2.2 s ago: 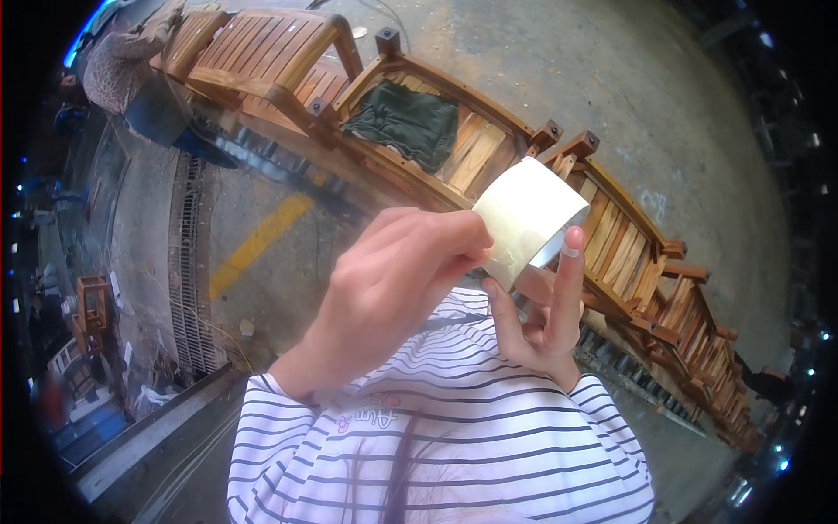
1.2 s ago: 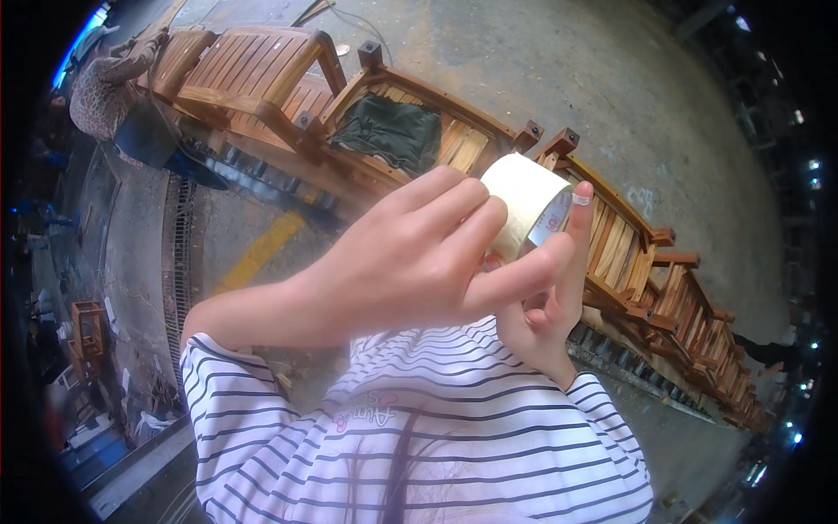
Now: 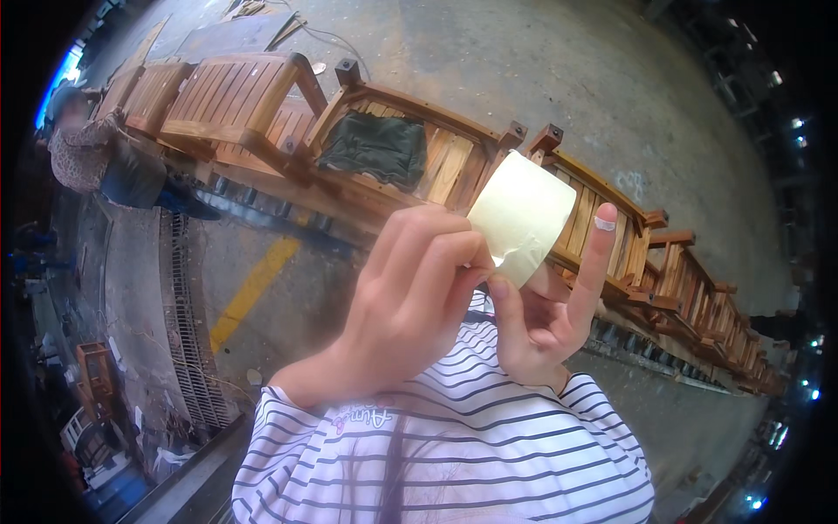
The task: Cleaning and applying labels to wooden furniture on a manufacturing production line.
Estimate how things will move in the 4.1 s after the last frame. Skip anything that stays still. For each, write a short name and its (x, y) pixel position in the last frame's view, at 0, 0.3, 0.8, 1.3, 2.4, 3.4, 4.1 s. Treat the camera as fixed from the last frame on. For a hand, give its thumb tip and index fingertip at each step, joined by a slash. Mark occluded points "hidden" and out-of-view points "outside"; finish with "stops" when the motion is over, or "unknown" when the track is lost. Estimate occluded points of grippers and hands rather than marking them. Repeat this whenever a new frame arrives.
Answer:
roll of masking tape: (521, 216) (529, 212) (532, 202) (511, 204) (451, 192) (511, 169) (515, 172)
dark green cloth: (376, 148) (376, 148) (376, 148) (376, 148) (376, 148) (455, 190) (448, 147)
left hand: (472, 263)/(477, 245) (488, 271)/(500, 239) (499, 279)/(521, 263) (481, 298)/(493, 283) (380, 130)/(370, 103) (452, 178)/(464, 178) (449, 134)/(462, 136)
right hand: (489, 281)/(606, 206) (507, 277)/(611, 194) (531, 263)/(610, 188) (535, 240)/(570, 166) (466, 193)/(467, 188) (497, 173)/(501, 169) (499, 175)/(504, 170)

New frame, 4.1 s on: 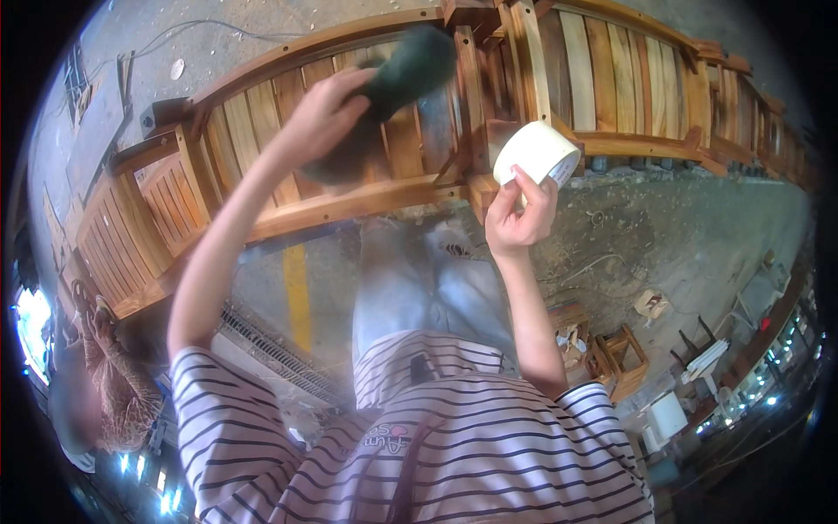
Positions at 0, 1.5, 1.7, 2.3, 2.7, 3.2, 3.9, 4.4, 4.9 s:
roll of masking tape: (537, 157) (499, 170) (498, 161) (632, 186) (652, 263) (258, 233) (215, 185) (228, 158) (256, 6)
dark green cloth: (380, 102) (407, 115) (269, 118) (444, 165) (709, 68) (646, 75) stops
left hand: (367, 118)/(390, 97) (367, 157)/(362, 135) (250, 154)/(240, 136) (416, 136)/(430, 131) (650, 123)/(652, 92) (243, 254)/(235, 232) (205, 208)/(199, 201) (210, 183)/(210, 178) (193, 136)/(199, 132)
right hand: (507, 171)/(515, 165) (496, 184)/(497, 174) (498, 177)/(500, 168) (645, 223)/(660, 221) (670, 282)/(685, 275) (276, 228)/(276, 222) (217, 202)/(218, 198) (231, 180)/(229, 176) (251, 17)/(260, 16)

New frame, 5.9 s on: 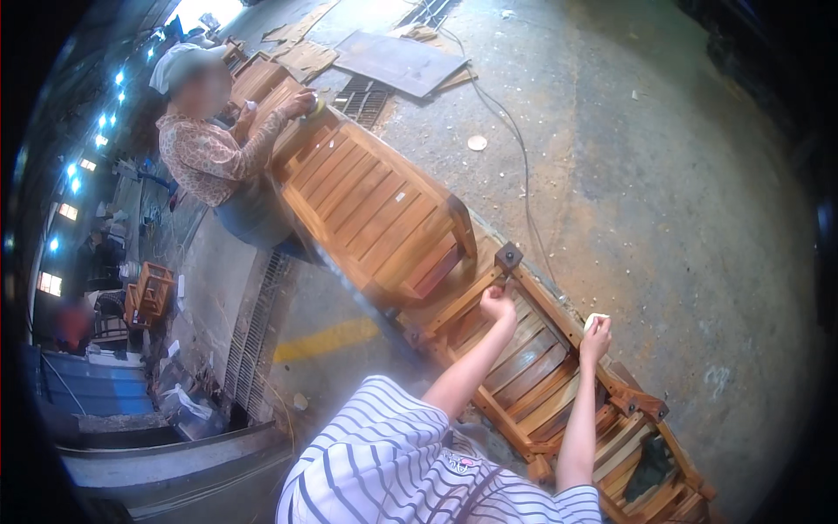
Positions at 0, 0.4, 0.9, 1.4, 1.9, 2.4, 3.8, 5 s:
roll of masking tape: (596, 322) (584, 328) (570, 364) (541, 360) (551, 471) (497, 456) hidden (502, 464)
slatted wooden side table: (530, 360) (531, 361) (517, 387) (489, 376) (468, 400) (463, 384) (501, 344) (494, 358)
left hand: (509, 282)/(504, 289) (515, 278)/(508, 291) (506, 305)/(501, 318) (451, 308)/(453, 304) (416, 330)/(413, 324) (428, 319)/(425, 309) (563, 407)/(558, 399) (472, 459)/(480, 448)
right hand: (598, 319)/(600, 320) (581, 325)/(583, 326) (562, 357)/(564, 359) (536, 359)/(539, 359) (548, 473)/(548, 471) (522, 457)/(512, 456) (559, 418)/(560, 415) (496, 471)/(506, 460)

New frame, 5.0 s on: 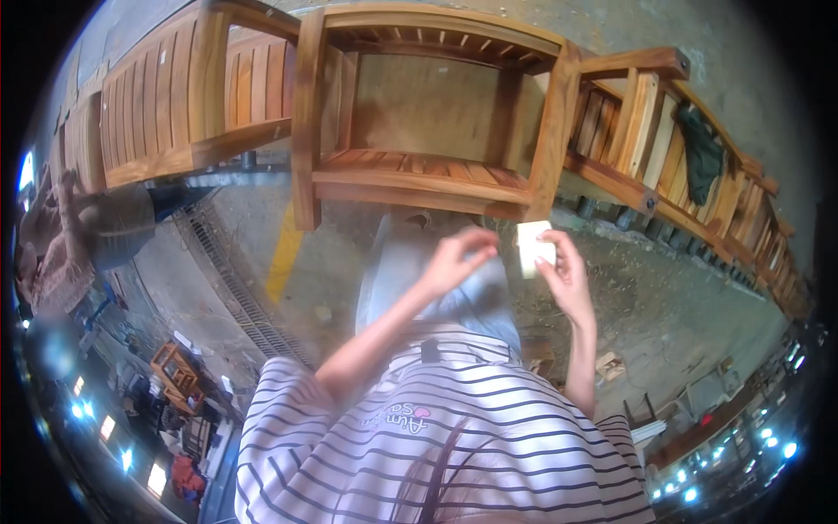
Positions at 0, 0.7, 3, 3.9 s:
roll of masking tape: (536, 248) (371, 249) (308, 99) (506, 97)
slatted wooden side table: (429, 118) (429, 118) (396, 88) (431, 83)
left hand: (493, 265)/(494, 242) (367, 252)/(367, 240) (247, 148)/(246, 135) outside
right hand: (536, 263)/(538, 239) (374, 264)/(365, 217) (346, 45)/(324, 72) (560, 78)/(542, 79)

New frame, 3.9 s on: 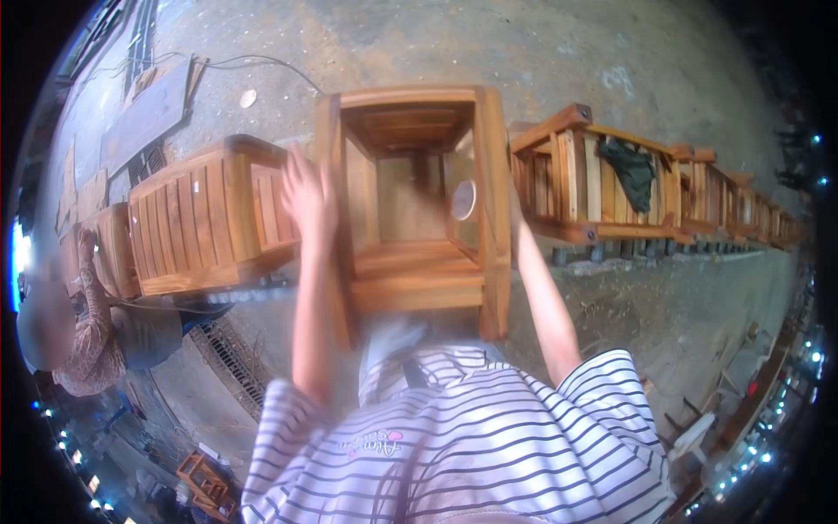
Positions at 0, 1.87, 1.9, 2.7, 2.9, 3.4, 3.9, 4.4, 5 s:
roll of masking tape: (465, 200) (562, 297) (564, 300) (548, 372) (544, 375) (545, 379) (552, 375) (579, 357) (602, 372)
slatted wooden side table: (412, 203) (423, 236) stops
left hand: (331, 158)/(298, 139) (409, 278)/(373, 234) (418, 267)/(377, 221) (541, 377)/(544, 364) (535, 378)/(541, 374) (534, 373)/(535, 369) (537, 366)/(536, 364) (506, 323)/(504, 313) (552, 294)/(554, 265)
right hand: (497, 174)/(486, 179) (587, 290)/(583, 284) (585, 294)/(584, 286) (544, 380)/(565, 338) (542, 383)/(547, 361) (539, 376)/(543, 371) (548, 372)/(551, 371) (581, 355)/(579, 354) (610, 377)/(612, 366)

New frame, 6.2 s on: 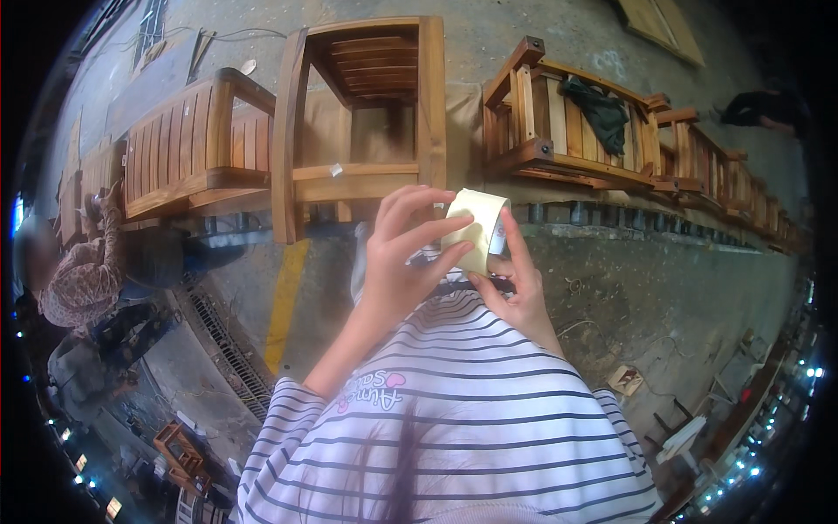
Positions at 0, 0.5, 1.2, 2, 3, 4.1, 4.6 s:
roll of masking tape: (475, 231) (475, 240) (471, 246) (447, 255) (306, 209) (306, 197) (324, 178)
slatted wooden side table: (361, 121) (361, 121) (361, 121) (361, 121) (361, 121) (338, 110) (263, 112)
left hand: (465, 252)/(467, 220) (460, 246)/(463, 234) (455, 250)/(455, 242) (437, 266)/(429, 228) (291, 216)/(282, 205) (269, 151)/(258, 131) (247, 108)/(231, 79)
right hand: (470, 281)/(501, 211) (473, 285)/(494, 215) (474, 278)/(492, 214) (452, 258)/(456, 253) (305, 218)/(306, 216) (311, 193)/(316, 193) (330, 173)/(336, 174)

